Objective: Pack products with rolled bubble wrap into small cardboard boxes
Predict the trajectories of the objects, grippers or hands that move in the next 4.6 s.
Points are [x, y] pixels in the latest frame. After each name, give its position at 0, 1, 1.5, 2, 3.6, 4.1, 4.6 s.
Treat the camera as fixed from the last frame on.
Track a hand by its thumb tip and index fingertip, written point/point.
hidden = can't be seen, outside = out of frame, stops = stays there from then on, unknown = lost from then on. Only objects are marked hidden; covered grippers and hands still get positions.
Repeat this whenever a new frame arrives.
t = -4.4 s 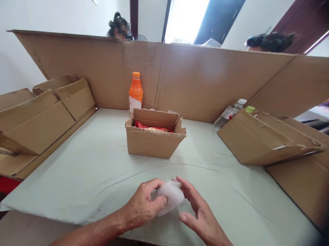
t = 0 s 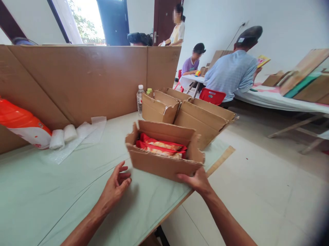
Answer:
small cardboard box with red snack packs: [163, 152] [134, 150] stops
small cardboard box with white and blue snack packs: hidden hidden hidden hidden [42, 177] [40, 179] [10, 185]
bubble wrap piece: [96, 129] [96, 129] [96, 129] [96, 129] [96, 123] [110, 138] [112, 178]
left hand: [131, 177]/[126, 164] outside/[122, 222] unknown
right hand: [177, 172]/[186, 151] [146, 201]/[142, 188] unknown

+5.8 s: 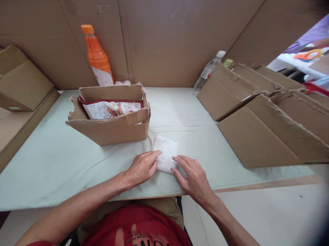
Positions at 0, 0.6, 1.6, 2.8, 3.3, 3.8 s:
small cardboard box with white and blue snack packs: [113, 116] [113, 116] [113, 116] [113, 116] [163, 112] [184, 114]
bubble wrap piece: [165, 154] [162, 161] [164, 170] [166, 116] stops
left hand: [155, 161]/[163, 154] [152, 164]/[158, 156] [145, 171]/[149, 153] [83, 142]/[75, 128] [134, 129]/[133, 115] [164, 136]/[161, 130]
right hand: [175, 168]/[170, 160] [174, 168]/[169, 162] [163, 169]/[162, 168] [159, 120]/[158, 114] [180, 137]/[182, 131] [198, 138]/[198, 127]

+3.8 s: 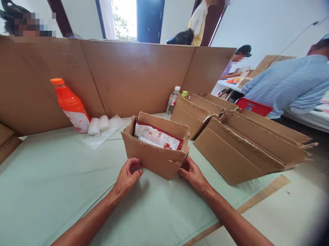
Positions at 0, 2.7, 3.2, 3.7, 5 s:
small cardboard box with white and blue snack packs: [156, 146] [182, 119] stops
small cardboard box with red and brown snack packs: [5, 135] outside outside [36, 212] hidden
bubble wrap piece: [105, 135] [105, 135] [105, 135] [105, 135] [110, 127]
loose bubble wrap roll: [104, 123] [104, 123] [104, 123] [104, 123] [107, 114]
left hand: [142, 171]/[140, 163] outside outside outside unknown

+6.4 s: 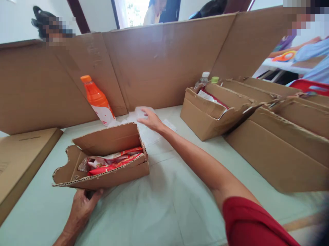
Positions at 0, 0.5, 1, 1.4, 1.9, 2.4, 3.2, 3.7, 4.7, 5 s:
small cardboard box with red and brown snack packs: [105, 161] [108, 160] [108, 160] [109, 160] [121, 137] stops
bubble wrap piece: [166, 128] [171, 130] [163, 134] [164, 135] [164, 135] [163, 151] [167, 180] [167, 190] [161, 198] [171, 209]
left hand: [101, 187]/[97, 186] [101, 186]/[95, 183] [100, 186]/[94, 183] [101, 184]/[97, 179] [113, 160]/[109, 149] [112, 196]/[112, 179] [157, 200]/[157, 178] [156, 202]/[159, 183] [157, 211]/[147, 182] [162, 222]/[160, 190]
right hand: [137, 122]/[138, 111] [168, 137]/[164, 138] [165, 150]/[160, 150] [148, 178]/[144, 156] [157, 152]/[154, 140] [172, 168]/[166, 169] [180, 219]/[172, 210] [185, 218]/[177, 208] [177, 211]/[171, 209] [177, 223]/[170, 200]

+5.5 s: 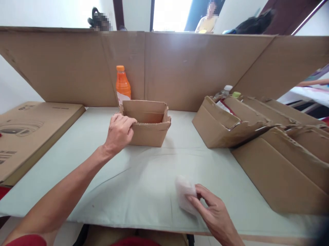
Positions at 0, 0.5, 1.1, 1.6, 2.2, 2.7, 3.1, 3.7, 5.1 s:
small cardboard box with red and brown snack packs: [145, 124] [137, 152] [134, 149] [134, 152] [269, 188] [275, 175] [265, 169] stops
bubble wrap piece: [187, 194] [152, 135] [297, 176] [297, 176] [297, 176] [297, 176] [297, 176] hidden hidden
left hand: [129, 125]/[137, 122] [120, 177]/[131, 173] [101, 170]/[84, 151] [114, 175]/[111, 168] [203, 166]/[201, 155] [219, 185]/[222, 166] [199, 225]/[210, 213] [156, 181]/[158, 166] [150, 216]/[158, 199]
right hand: [189, 193]/[189, 197] [158, 139]/[160, 143] [173, 128]/[168, 124] [160, 171]/[160, 154] [264, 239]/[279, 228] [250, 224]/[259, 208] [224, 228]/[218, 215] [168, 191]/[166, 176] [263, 165]/[263, 167]

